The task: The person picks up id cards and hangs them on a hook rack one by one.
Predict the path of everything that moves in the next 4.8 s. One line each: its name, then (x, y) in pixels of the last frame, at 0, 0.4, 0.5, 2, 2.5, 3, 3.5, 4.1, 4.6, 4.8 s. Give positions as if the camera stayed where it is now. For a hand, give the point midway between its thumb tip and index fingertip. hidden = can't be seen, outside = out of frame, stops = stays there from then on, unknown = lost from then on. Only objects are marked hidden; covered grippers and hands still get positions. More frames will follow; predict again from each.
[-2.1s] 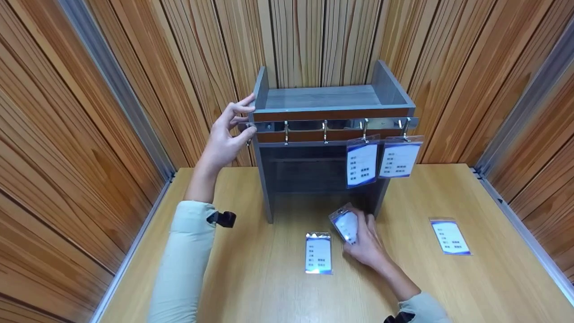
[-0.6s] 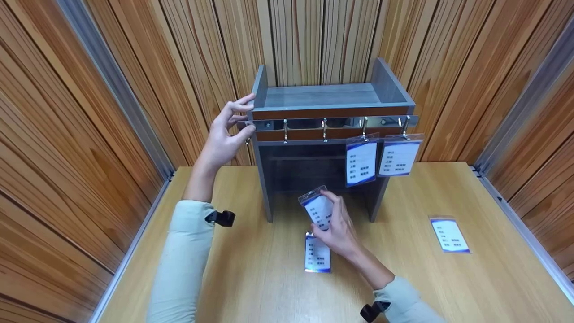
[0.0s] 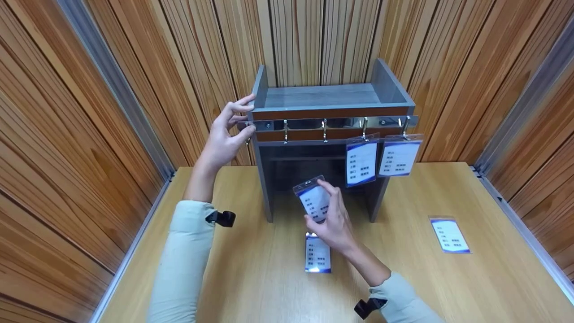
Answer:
ID card in clear sleeve: (314, 198) (314, 190) (315, 189) (327, 163) stops
right hand: (317, 200) (317, 192) (318, 190) (327, 159) (326, 159) (324, 158) (324, 158) (326, 157) (324, 164) (323, 169)

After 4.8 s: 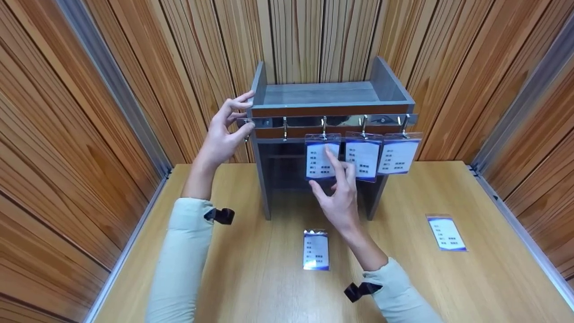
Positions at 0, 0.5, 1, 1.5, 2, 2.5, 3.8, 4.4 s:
ID card in clear sleeve: (316, 250) (316, 250) (316, 250) (316, 250) (316, 250) (316, 250) (309, 245) (305, 242)
right hand: (322, 166) (321, 182) (317, 199) (312, 216) (307, 235) (309, 239) stops

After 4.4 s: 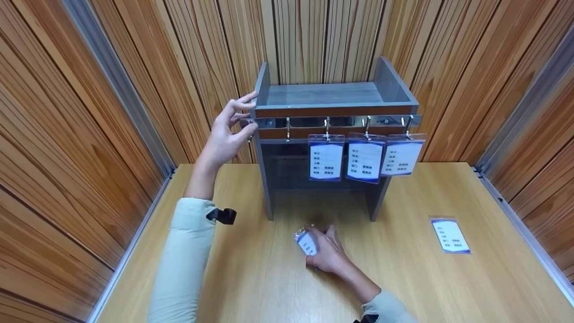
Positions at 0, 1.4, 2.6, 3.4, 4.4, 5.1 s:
ID card in clear sleeve: (308, 243) (309, 237) (303, 213) (297, 192) (291, 168) (288, 161)
right hand: (311, 244) (309, 239) (304, 213) (298, 191) (291, 166) (288, 158)

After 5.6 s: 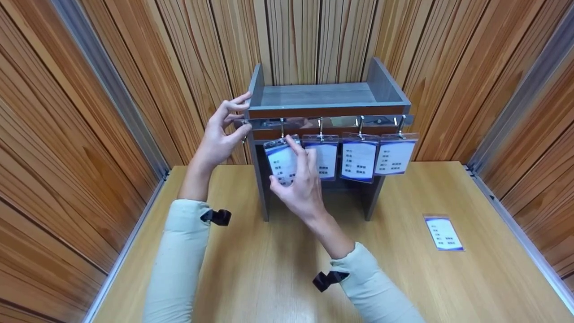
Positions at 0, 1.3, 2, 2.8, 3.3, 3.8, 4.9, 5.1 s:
right hand: (283, 158) (285, 157) (288, 164) (294, 182) (304, 203) (321, 218) (371, 233) (379, 232)

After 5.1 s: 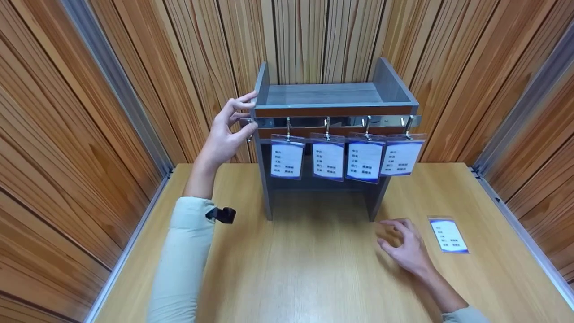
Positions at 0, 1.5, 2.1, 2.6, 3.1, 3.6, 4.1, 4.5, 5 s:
ID card in clear sleeve: (448, 235) (448, 235) (447, 232) (447, 232) (446, 231) (443, 229) (443, 226) (437, 224) (421, 227)
right hand: (383, 233) (436, 217) (445, 223) (446, 227) (446, 229) (446, 226) (446, 223) (440, 221) (424, 225)

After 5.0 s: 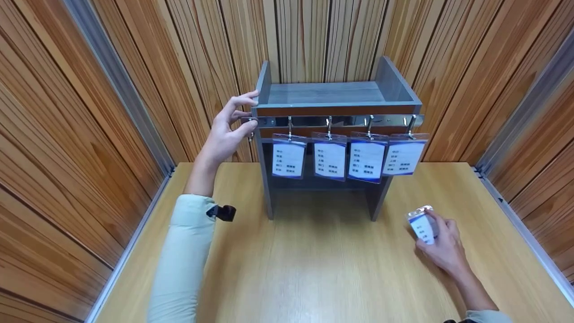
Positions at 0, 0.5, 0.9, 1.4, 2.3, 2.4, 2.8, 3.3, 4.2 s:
ID card in clear sleeve: (423, 227) (410, 225) (394, 228) (372, 226) (330, 217) (326, 215) (308, 206) (285, 195) (260, 169)
right hand: (426, 225) (413, 224) (398, 228) (376, 227) (334, 218) (329, 216) (311, 207) (287, 194) (262, 168)

